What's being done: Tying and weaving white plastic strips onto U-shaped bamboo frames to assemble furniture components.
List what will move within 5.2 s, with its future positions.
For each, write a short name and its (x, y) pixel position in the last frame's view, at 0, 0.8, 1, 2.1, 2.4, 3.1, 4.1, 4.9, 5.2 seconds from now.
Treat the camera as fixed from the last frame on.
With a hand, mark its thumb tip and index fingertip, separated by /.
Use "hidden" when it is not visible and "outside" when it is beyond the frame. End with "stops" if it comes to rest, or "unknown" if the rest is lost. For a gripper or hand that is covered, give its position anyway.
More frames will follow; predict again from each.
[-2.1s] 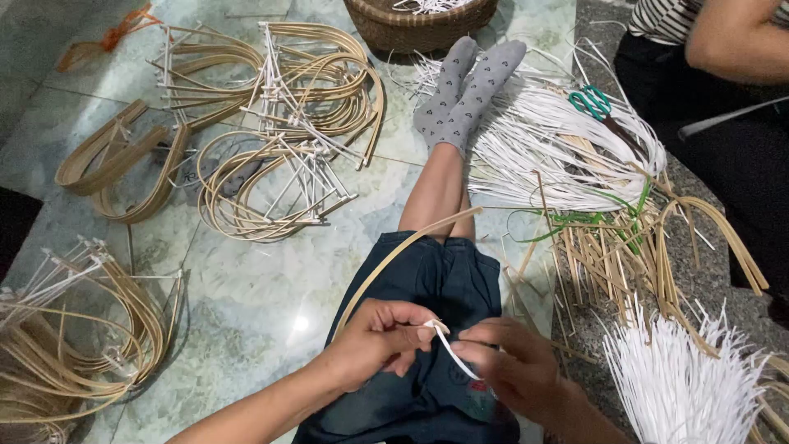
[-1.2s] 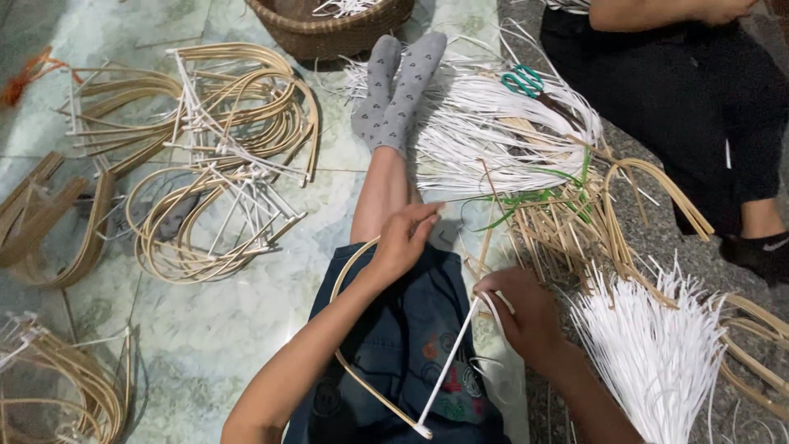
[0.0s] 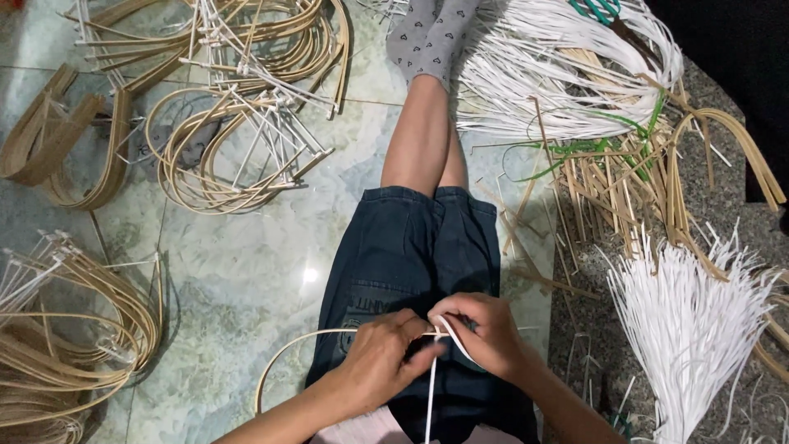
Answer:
U-shaped bamboo frame: (271, 361) (272, 373) (272, 374) (266, 375) (267, 378) (305, 342) (291, 358) (284, 359) (277, 359)
white plastic strip: (450, 335) (446, 341) (449, 336) (437, 367) (439, 349) (428, 299) (448, 321) (445, 319) (440, 304)
left hand: (438, 351)/(431, 333) (438, 368)/(436, 343) (445, 374)/(437, 347) (407, 366)/(434, 344) (412, 376)/(438, 344) (422, 295)/(434, 286) (424, 337)/(452, 322) (409, 338)/(450, 312) (410, 330)/(434, 314)
right hand: (440, 315)/(435, 311) (436, 323)/(433, 325) (440, 316)/(439, 320) (451, 378)/(436, 368) (459, 351)/(453, 355) (441, 302)/(437, 282) (462, 307)/(450, 307) (463, 301)/(453, 314) (464, 280)/(463, 296)

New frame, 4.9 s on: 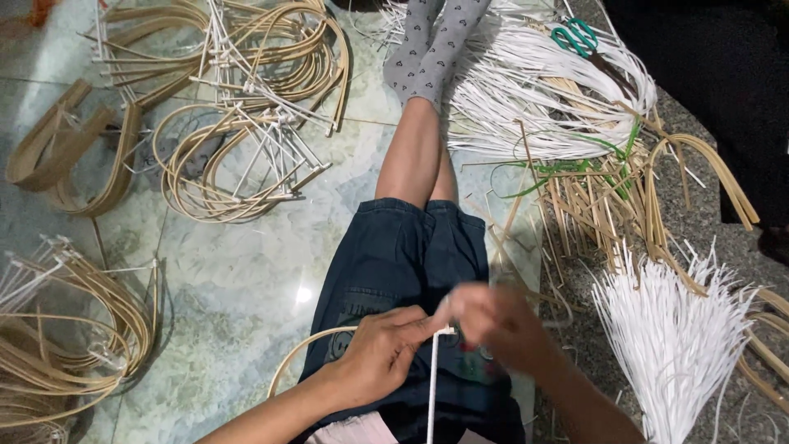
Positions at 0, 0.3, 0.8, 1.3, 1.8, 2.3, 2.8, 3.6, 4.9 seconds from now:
U-shaped bamboo frame: (286, 360) (279, 359) (306, 349) (304, 345) (308, 341) (308, 350) (307, 347) (333, 343) (376, 399)
white plastic strip: (441, 326) (437, 315) (427, 294) (432, 296) (480, 303) (452, 296) (444, 303) (471, 325) (438, 349)
left hand: (406, 343)/(447, 317) (408, 334)/(431, 319) (414, 299)/(429, 290) (407, 285)/(422, 273) (405, 269)/(419, 257) (424, 297)/(441, 293) (429, 306)/(444, 300) (439, 306)/(453, 300) (441, 361)/(450, 368)
right hand: (459, 307)/(450, 321) (460, 292)/(459, 307) (439, 310)/(438, 290) (461, 316)/(443, 310) (701, 385)/(690, 372) (461, 297)/(460, 290) (453, 310)/(452, 287) (486, 296)/(482, 298) (432, 339)/(439, 331)

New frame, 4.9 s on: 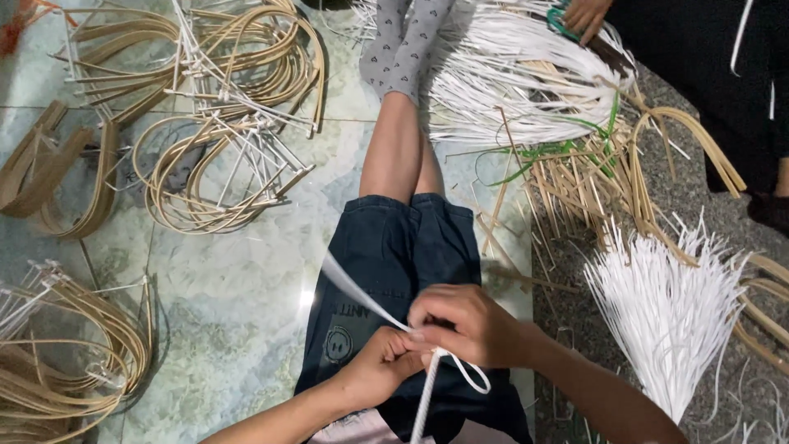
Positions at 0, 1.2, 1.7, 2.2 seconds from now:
U-shaped bamboo frame: (370, 401) (251, 199) (291, 192) (356, 158)
white plastic strip: (425, 345) (335, 264) (377, 232) (419, 193)
green-handled scissors: hidden (609, 422) (609, 422) (591, 397)
left hand: (432, 357)/(443, 364) (208, 224)/(221, 223) (296, 159)/(296, 158) (308, 194)/(303, 188)
right hand: (419, 336)/(426, 328) (442, 304)/(439, 306) (569, 345)/(576, 338) (589, 426)/(609, 411)

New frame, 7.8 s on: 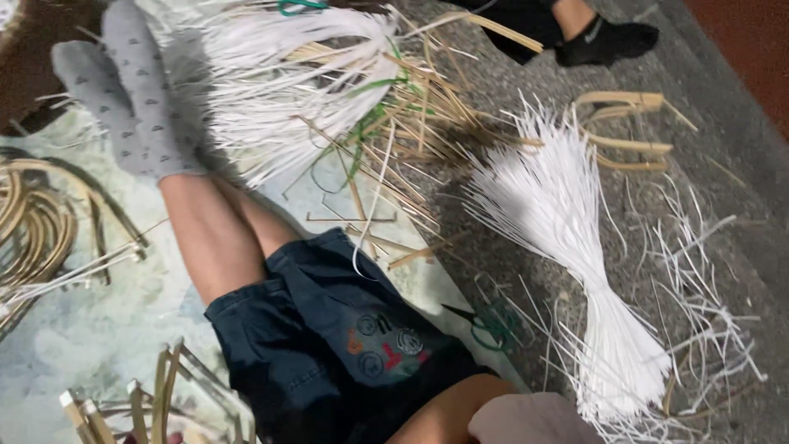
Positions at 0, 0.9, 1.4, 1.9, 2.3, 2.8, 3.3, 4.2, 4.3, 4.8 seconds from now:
right hand: outside/(229, 439) (470, 284)/(469, 272) (516, 266)/(526, 266) unknown

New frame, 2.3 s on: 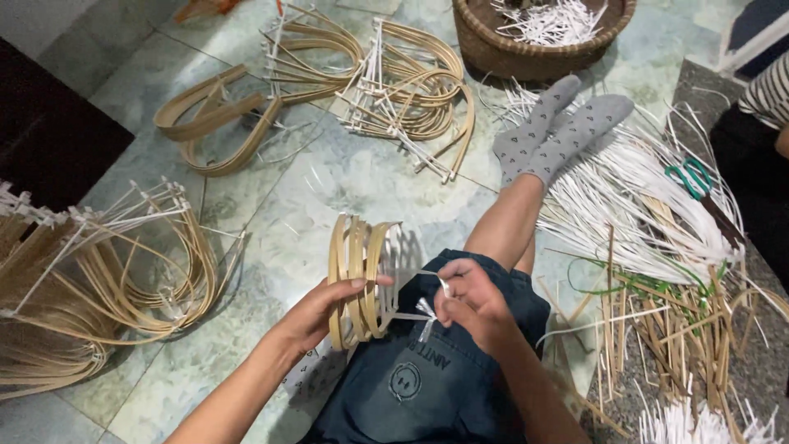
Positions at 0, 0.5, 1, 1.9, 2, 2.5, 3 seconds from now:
bundle of tied bamboo frames: (366, 281) (382, 276) (379, 274) (377, 271) (380, 275) (383, 280) (411, 252)
left hand: (361, 283)/(386, 283) (370, 267)/(353, 298) (342, 263)/(352, 258) (385, 269)/(401, 224) (384, 262)/(391, 226) (387, 305)/(386, 278) (431, 351)/(436, 323)
right hand: (448, 303)/(446, 280) (445, 300)/(443, 270) (419, 265)/(412, 244) (407, 259)/(410, 239) (406, 263)/(406, 248) (406, 272)/(404, 263) (444, 270)/(429, 262)

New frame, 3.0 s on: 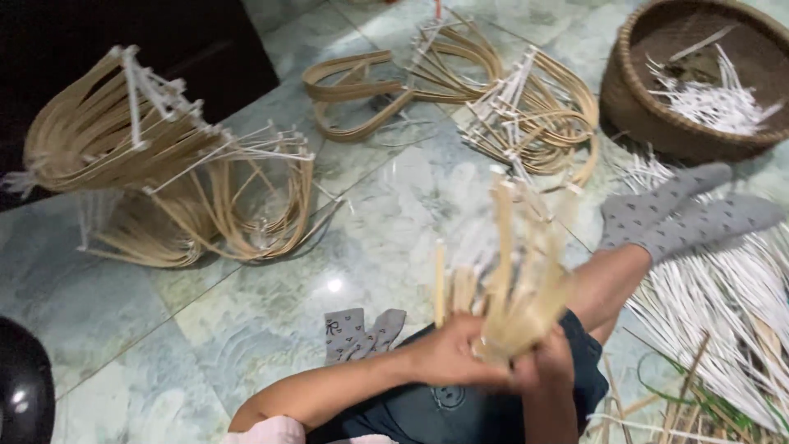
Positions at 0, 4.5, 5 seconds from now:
bundle of tied bamboo frames: (512, 277) (295, 192) (295, 192)
loose grey patterned socks: (361, 335) (442, 165) (370, 106)
left hand: (514, 382)/(523, 356) (435, 185)/(441, 169) (382, 121)/(388, 103)

